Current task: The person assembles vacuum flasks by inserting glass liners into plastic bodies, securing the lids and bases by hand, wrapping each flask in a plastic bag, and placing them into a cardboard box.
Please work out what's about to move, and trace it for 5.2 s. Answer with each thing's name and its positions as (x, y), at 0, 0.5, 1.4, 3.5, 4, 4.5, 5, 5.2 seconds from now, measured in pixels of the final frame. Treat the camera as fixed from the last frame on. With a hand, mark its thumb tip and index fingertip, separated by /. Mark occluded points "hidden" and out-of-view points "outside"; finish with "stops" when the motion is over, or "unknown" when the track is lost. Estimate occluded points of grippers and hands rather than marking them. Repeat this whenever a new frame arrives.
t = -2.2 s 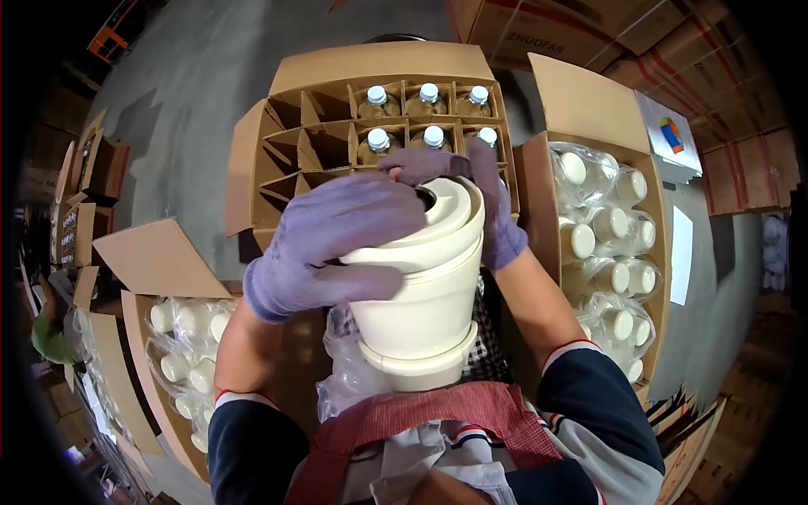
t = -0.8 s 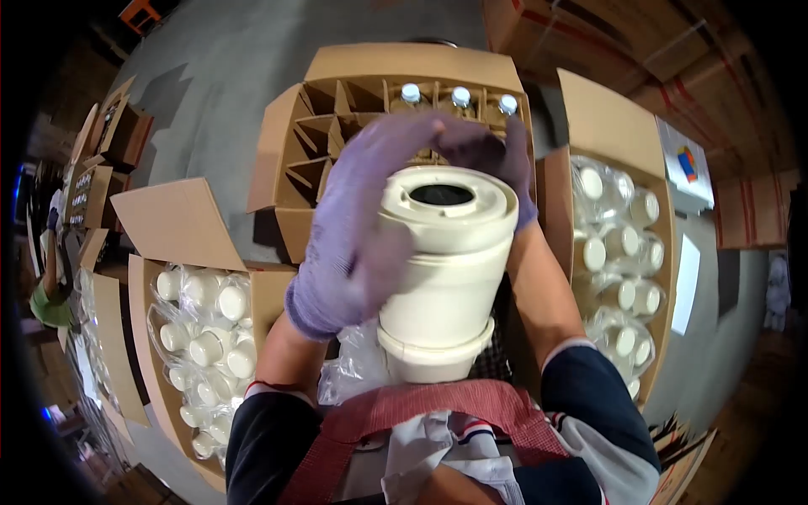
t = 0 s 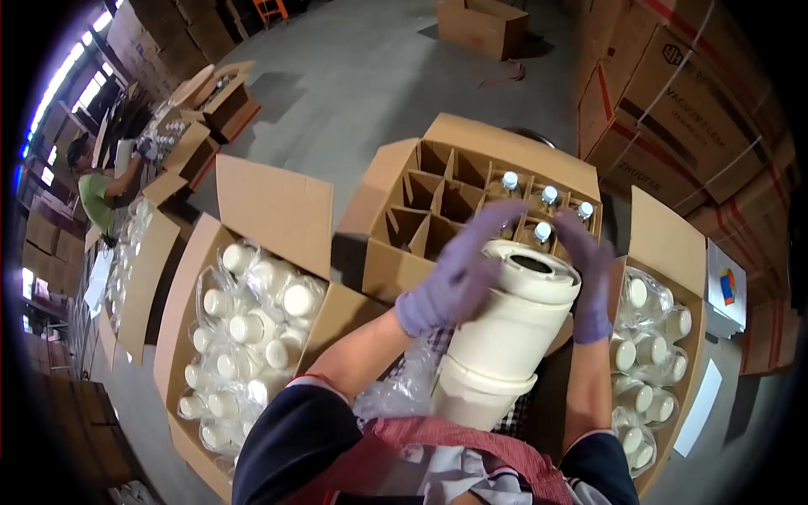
cream plastic flask body: (500, 347) (506, 339) (502, 340) (497, 394) (492, 362) (471, 353) (529, 378) (582, 422)
cream flask base with black center: (530, 269) (530, 271) (526, 274) (549, 347) (507, 284) (503, 268) (625, 271) hidden
clear plastic bag: (401, 385) (401, 385) (401, 385) (408, 300) (493, 205) (468, 290) (547, 344) (608, 398)
left hand: (493, 229)/(507, 207) (489, 213)/(506, 204) (498, 203)/(522, 207) (405, 194)/(416, 198) (412, 276)/(416, 280) (373, 345)/(387, 313) (515, 372)/(542, 376) (584, 402)/(597, 399)
right hand: (601, 251)/(551, 240) (584, 262)/(555, 241) (544, 304)/(561, 256) (618, 337)/(562, 312) (561, 262)/(549, 243) (558, 390)/(555, 371) (537, 478)/(571, 444) (577, 479)/(602, 467)

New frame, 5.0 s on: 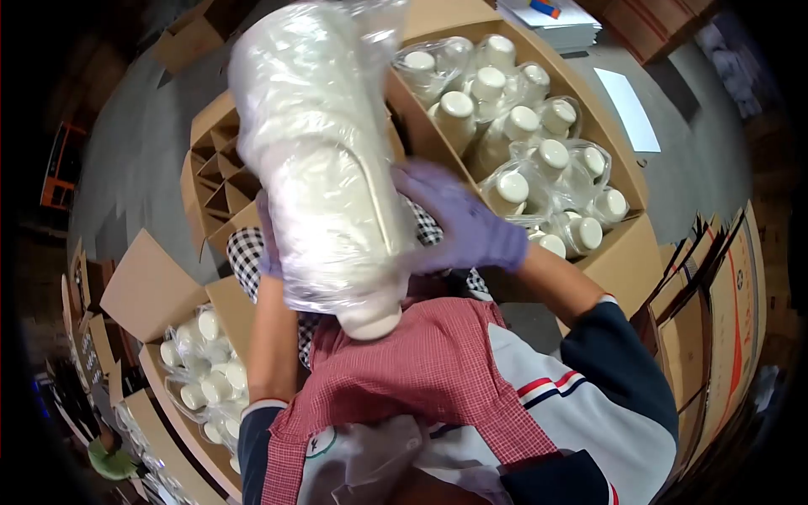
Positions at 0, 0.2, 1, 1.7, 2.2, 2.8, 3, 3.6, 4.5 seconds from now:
cream plastic flask body: (326, 183) (453, 173) (477, 152) (477, 152) (477, 152) (477, 152) hidden hidden hidden
clear plastic bag: (326, 151) (463, 138) (484, 160) (484, 160) (484, 160) (484, 160) hidden hidden hidden
cream plastic flask body: hidden hidden hidden (535, 190) (554, 171) (562, 95) (436, 67) (312, 207) (323, 231)
cream flask base with black center: hidden hidden hidden hidden hidden hidden (328, 58) (180, 179) (222, 104)
clear plastic bag: hidden hidden hidden (516, 177) (523, 153) (509, 95) (398, 55) (274, 109) (306, 303)
left hand: (274, 185)/(322, 169) (397, 150)/(418, 139) (422, 145)/(445, 152) (403, 126)/(437, 135) (401, 155)/(433, 157) (384, 121)/(395, 119) (291, 70)/(314, 66) (161, 132)/(151, 100) (189, 96)/(193, 81)
right hand: (405, 239)/(393, 180) (490, 211)/(496, 176) (513, 79)/(520, 76) (510, 119)/(509, 122) (538, 116)/(531, 109) (601, 116)/(602, 91) (492, 97)/(500, 81) (180, 64)/(176, 74) (238, 81)/(226, 79)

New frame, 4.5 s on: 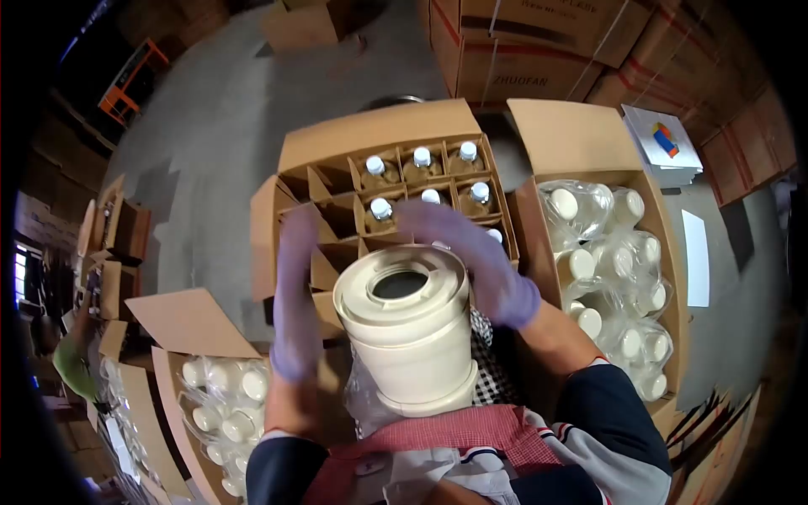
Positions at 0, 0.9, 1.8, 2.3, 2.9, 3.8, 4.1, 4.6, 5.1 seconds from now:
cream plastic flask body: (410, 347) (425, 360) (425, 360) (425, 360) (425, 360) (425, 360) (427, 377) (415, 372) (415, 372)
cream flask base with black center: (400, 288) (407, 160) (470, 268) (452, 218) (469, 144) (429, 212) (408, 318) (396, 305) (396, 305)
silvery glass flask liner: (381, 213) hidden (359, 289) (431, 328) (394, 342) (394, 342) hidden hidden hidden
left hand: (358, 274)/(354, 215) (363, 145)/(371, 136) (290, 258)/(272, 156) (413, 338)/(430, 293) (393, 215)/(384, 147) (415, 295)/(411, 210) (377, 364)/(397, 307) (332, 340)/(344, 241) (373, 421)/(390, 352)
right hand: (436, 266)/(406, 229) (452, 136)/(426, 139) (418, 308)/(401, 222) (448, 224)/(450, 193) (518, 146)/(484, 119) (447, 222)/(424, 196) (466, 245)/(406, 256) (533, 207)/(431, 210) (466, 463)/(418, 378)

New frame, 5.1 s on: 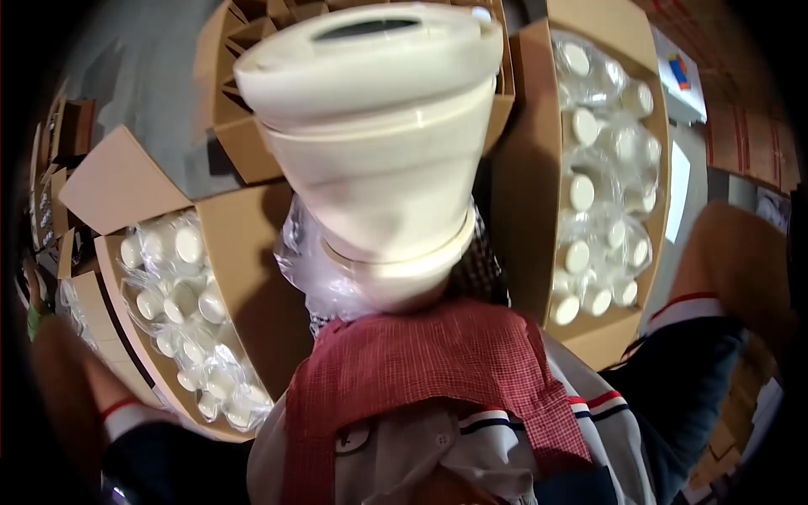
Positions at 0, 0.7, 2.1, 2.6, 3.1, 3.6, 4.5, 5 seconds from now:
cream plastic flask body: (385, 189) (385, 189) (379, 194) (380, 189) (380, 198) (389, 200) (406, 251) (407, 233)
cream flask base with black center: (369, 53) (369, 53) (355, 56) (345, 66) (353, 66) (368, 68) (358, 72) (431, 120)
left hand: (311, 237)/(365, 87) (390, 242)/(422, 102) (261, 62)/outside (269, 19)/outside (285, 3)/outside (273, 29)/outside (493, 153)/(473, 55) (367, 179)/(415, 99)
right hand: (582, 357)/(415, 154) (576, 366)/(451, 181) outside outside outside/(352, 26) outside outside/(368, 7) (547, 1)/(388, 42)

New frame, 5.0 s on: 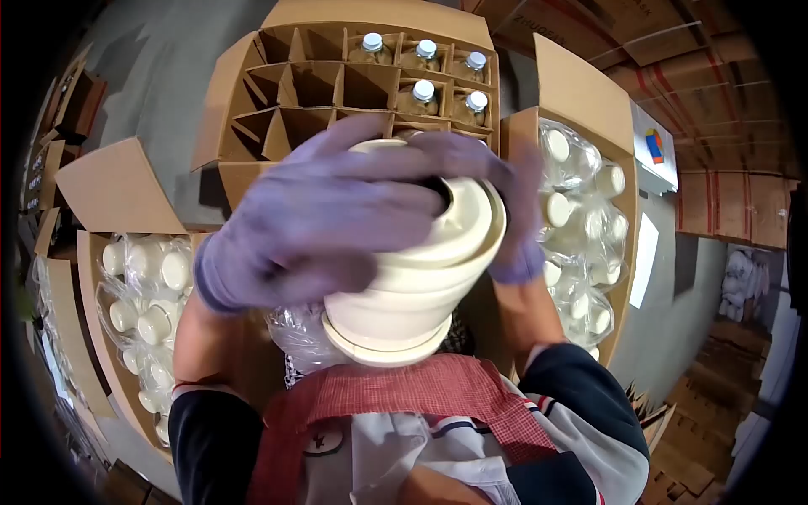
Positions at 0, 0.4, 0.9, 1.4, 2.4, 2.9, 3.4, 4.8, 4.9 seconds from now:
cream plastic flask body: (398, 303) (402, 302) (405, 313) (412, 294) (380, 274) (368, 286) (385, 298) (364, 261) (413, 272)
cream flask base with black center: (436, 215) (434, 212) (483, 229) (465, 224) (379, 183) (388, 164) (403, 172) (381, 45) (487, 58)
clear plastic bag: (300, 337) (300, 337) (300, 337) (239, 295) (301, 124) (287, 250) (284, 317) (353, 233) (437, 264)
left hand: (412, 282)/(438, 213) (393, 259)/(406, 211) (398, 282)/(422, 255) (222, 183)/(238, 174) (215, 79)/(222, 63) (274, 311)/(270, 297) (304, 401)/(299, 398) (312, 291)/(353, 278) (398, 305)/(451, 300)
right hand: (548, 134)/(414, 144) (564, 179)/(430, 174) (453, 127)/(399, 139) (487, 269)/(414, 203) (429, 66)/(433, 64) (442, 392)/(440, 391) (445, 373)/(460, 374) (443, 401)/(436, 350) (475, 411)/(507, 373)

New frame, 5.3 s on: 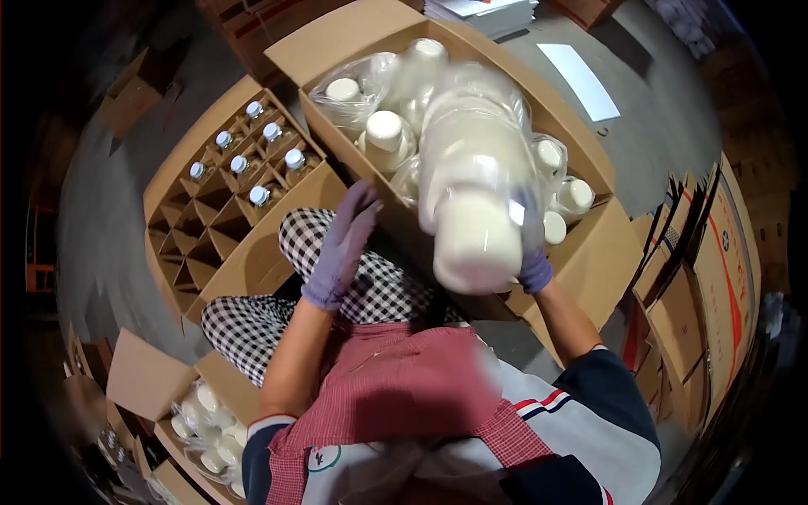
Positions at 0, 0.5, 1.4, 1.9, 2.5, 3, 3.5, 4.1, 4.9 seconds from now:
cream plastic flask body: (475, 189) (448, 117) (450, 137) (450, 137) (450, 137) hidden hidden hidden hidden
clear plastic bag: (473, 145) (447, 136) (456, 141) (456, 141) (456, 141) hidden hidden hidden hidden
cream plastic flask body: hidden (502, 114) (502, 114) (503, 131) (507, 113) (148, 307) (199, 375) (171, 337) (156, 225)
clear plastic bag: hidden (501, 124) (501, 124) (508, 141) (515, 117) (220, 135) (152, 226) (348, 333) (348, 333)
cream flask base with black center: hidden hidden hidden hidden hidden (72, 234) (131, 324) (115, 309) (121, 192)
left hand: (369, 216)/(367, 184) (391, 243)/(389, 211) (406, 242)/(415, 212) (375, 216)/(398, 199) (362, 226)/(381, 203) (93, 344)/(63, 260) (53, 319)/(51, 296) (134, 332)/(118, 307) (116, 200)/(127, 172)
right hand: (486, 222)/(501, 189) (454, 169)/(467, 171) (439, 117)/(447, 105) (493, 114)/(505, 111) (501, 92)/(490, 80) (264, 186)/(248, 155) (73, 233)/(60, 220) (138, 291)/(131, 285) (139, 163)/(150, 171)

